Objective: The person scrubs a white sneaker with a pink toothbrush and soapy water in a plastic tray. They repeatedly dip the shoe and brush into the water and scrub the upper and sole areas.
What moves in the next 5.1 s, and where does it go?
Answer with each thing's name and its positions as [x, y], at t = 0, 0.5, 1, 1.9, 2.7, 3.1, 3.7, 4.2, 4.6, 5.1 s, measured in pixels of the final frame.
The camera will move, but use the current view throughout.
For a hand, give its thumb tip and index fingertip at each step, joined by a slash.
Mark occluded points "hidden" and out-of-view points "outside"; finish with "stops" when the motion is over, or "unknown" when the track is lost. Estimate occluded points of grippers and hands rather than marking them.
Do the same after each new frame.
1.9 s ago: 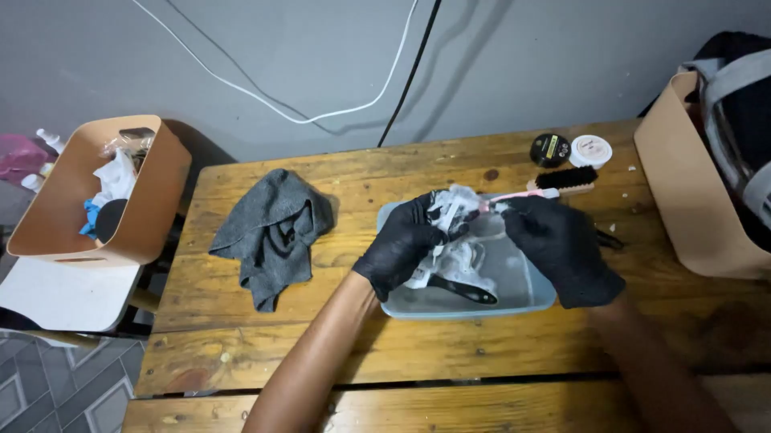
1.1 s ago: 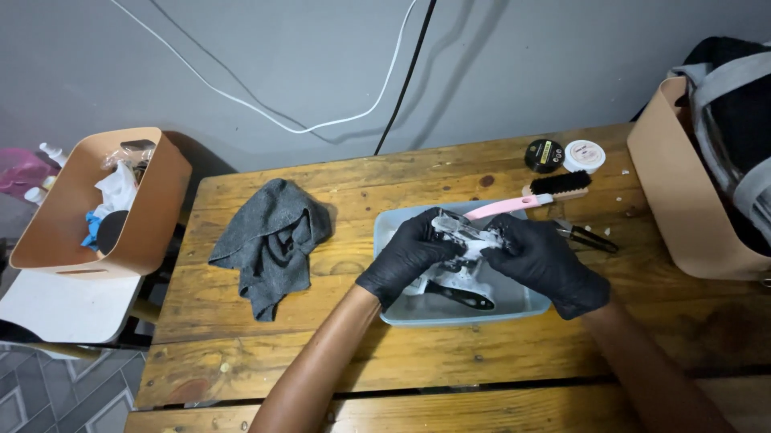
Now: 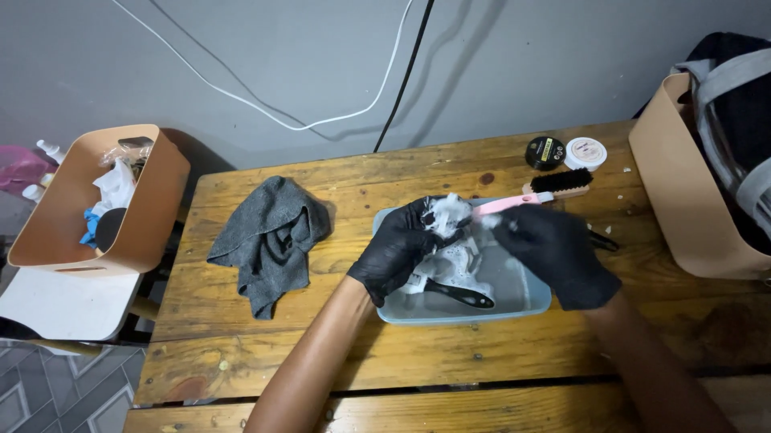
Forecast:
clear toothbrush with white bristles: [489, 221] [493, 217] [490, 217] [488, 218] [482, 232] [483, 233] [490, 218] [490, 215] [485, 228] [509, 246]
left hand: [444, 254]/[456, 201] [447, 249]/[453, 202] [444, 249]/[448, 200] [444, 244]/[446, 191] [446, 248]/[451, 195] [442, 251]/[447, 197] [444, 244]/[445, 194] [440, 245]/[443, 190] [437, 245]/[441, 188] [443, 230]/[445, 193]
right hand: [499, 227]/[503, 219] [498, 224]/[506, 216] [496, 224]/[501, 214] [494, 228]/[499, 212] [488, 243]/[495, 227] [487, 246]/[491, 231] [492, 224]/[498, 214] [495, 226]/[499, 213] [492, 244]/[496, 222] [519, 250]/[544, 262]

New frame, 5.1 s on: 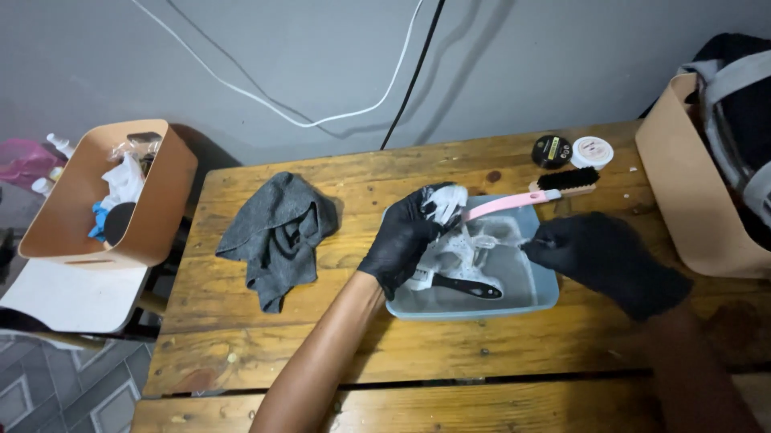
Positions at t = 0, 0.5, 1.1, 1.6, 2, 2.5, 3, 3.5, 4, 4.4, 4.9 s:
small black foam-covered item: [445, 206] [449, 207] [449, 207] [447, 209] [447, 209] [448, 208] [448, 208] [446, 207] [446, 207] [446, 207] [487, 236]
clear toothbrush with white bristles: [516, 244] [469, 251] [483, 236] [485, 226] [486, 226] [485, 232] [485, 230] [489, 224] [490, 217] [482, 228] [517, 193]
left hand: [452, 227]/[454, 190] [452, 236]/[452, 186] [450, 238]/[452, 185] [449, 241]/[452, 189] [446, 240]/[452, 189] [449, 247]/[452, 189] [449, 243]/[451, 190] [450, 241]/[450, 184] [449, 240]/[450, 184] [451, 236]/[451, 182] [489, 265]/[494, 205]
right hand: [526, 248]/[550, 260] [471, 262]/[473, 251] [499, 244]/[487, 223] [486, 236]/[480, 215] [490, 234]/[486, 213] [486, 240]/[482, 219] [484, 240]/[481, 219] [490, 229]/[486, 209] [491, 228]/[493, 206] [490, 230]/[490, 209] [509, 207]/[509, 224]

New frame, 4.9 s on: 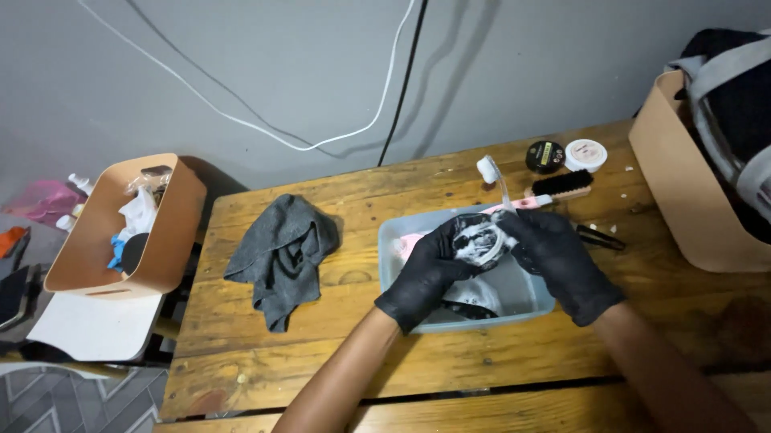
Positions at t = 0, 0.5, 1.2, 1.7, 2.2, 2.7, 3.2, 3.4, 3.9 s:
small black foam-covered item: [478, 243] [469, 245] [444, 236] [454, 231] stops
clear toothbrush with white bristles: [505, 198] [499, 205] [493, 230] [496, 220] [482, 239] [487, 233] [486, 234] [486, 234] [491, 219]
left hand: [481, 271]/[482, 213] [487, 271]/[482, 243] [454, 247]/[454, 218] [462, 243]/[463, 217] [454, 248]/[451, 221] stops
right hand: [498, 213]/[500, 229] [466, 225]/[472, 226] [501, 232]/[501, 217] [499, 232]/[501, 214] [494, 252]/[495, 236] [493, 245]/[495, 234] [496, 245]/[496, 229] [499, 247]/[495, 227] [494, 231]/[495, 216]

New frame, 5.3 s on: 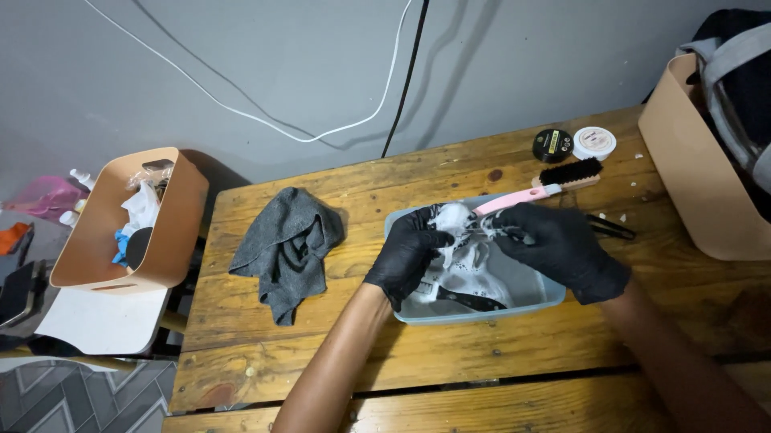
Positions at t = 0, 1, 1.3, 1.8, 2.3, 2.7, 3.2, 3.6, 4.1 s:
clear toothbrush with white bristles: [490, 229] [499, 212] [489, 228] [493, 222] [497, 216] [496, 214] [496, 217] [495, 219] [498, 213]
right hand: [498, 237]/[499, 222] [506, 225]/[507, 205] [498, 244]/[498, 222] [496, 230]/[497, 217] [503, 227]/[501, 211] [506, 223]/[500, 209] [500, 229]/[501, 211] [501, 231]/[502, 213] [503, 223]/[503, 208]

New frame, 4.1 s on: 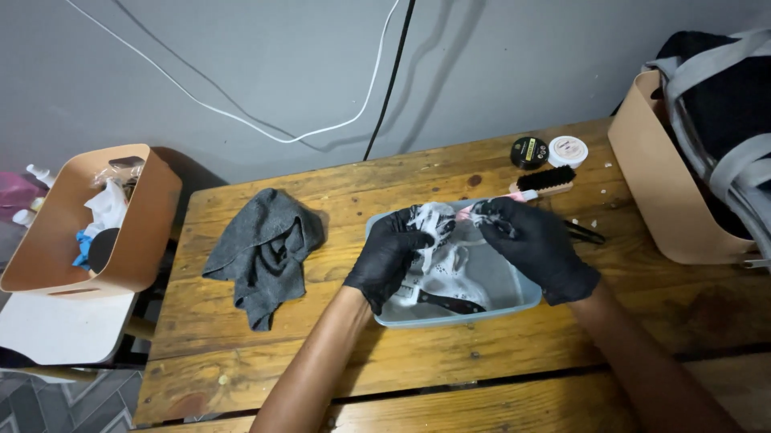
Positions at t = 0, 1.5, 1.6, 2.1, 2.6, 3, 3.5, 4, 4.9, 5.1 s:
small black foam-covered item: [432, 224] [431, 222] [431, 223] [431, 221] [432, 222] [436, 226] [459, 239] [462, 245] [453, 237] [440, 237]
clear toothbrush with white bristles: [477, 216] [470, 235] [477, 220] [475, 224] [470, 234] [483, 209] [474, 215] [489, 201] [475, 229] [479, 211]
left hand: [446, 242]/[442, 210] [440, 243]/[432, 195] [438, 243]/[428, 196] [437, 246]/[430, 195] [437, 247]/[429, 196] [442, 248]/[436, 194] [460, 258]/[457, 201] [462, 256]/[455, 195] [445, 229]/[446, 235] [431, 220]/[430, 228]
right hand: [481, 226]/[481, 211] [478, 242]/[480, 225] [486, 225]/[485, 213] [482, 231]/[482, 218] [477, 241]/[477, 224] [490, 217]/[493, 202] [474, 222]/[468, 211] [463, 224]/[467, 207] [468, 247]/[464, 223] [492, 215]/[486, 203]

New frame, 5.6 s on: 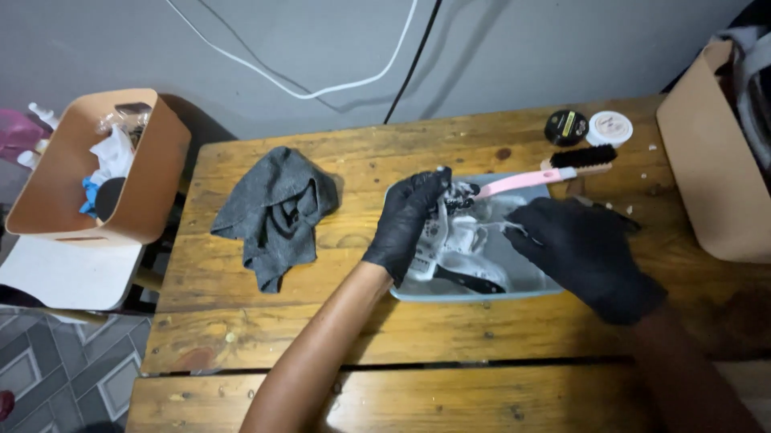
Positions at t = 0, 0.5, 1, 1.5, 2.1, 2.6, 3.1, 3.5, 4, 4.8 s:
small black foam-covered item: [455, 197] [468, 202] [471, 205] [475, 210] [471, 211] [471, 207] [468, 208] [468, 205] stops
clear toothbrush with white bristles: [502, 225] [497, 213] [528, 194] [519, 204] [516, 207] [516, 200] [511, 208] [514, 200] stops
left hand: [445, 172]/[448, 197] [469, 219]/[479, 186] [484, 217]/[488, 200] [475, 232]/[488, 202] [482, 239]/[484, 195] [482, 235]/[484, 193] [478, 235]/[482, 194] [481, 228]/[479, 187] [475, 228]/[476, 186] [483, 230]/[483, 189]
right hand: [510, 233]/[513, 220] [529, 219]/[503, 214] [565, 203]/[552, 184] [530, 211]/[532, 196] [515, 216]/[519, 200] [523, 205]/[525, 190] [520, 217]/[521, 199] [521, 206]/[525, 191] [514, 216]/[520, 197] [515, 209]/[516, 194]

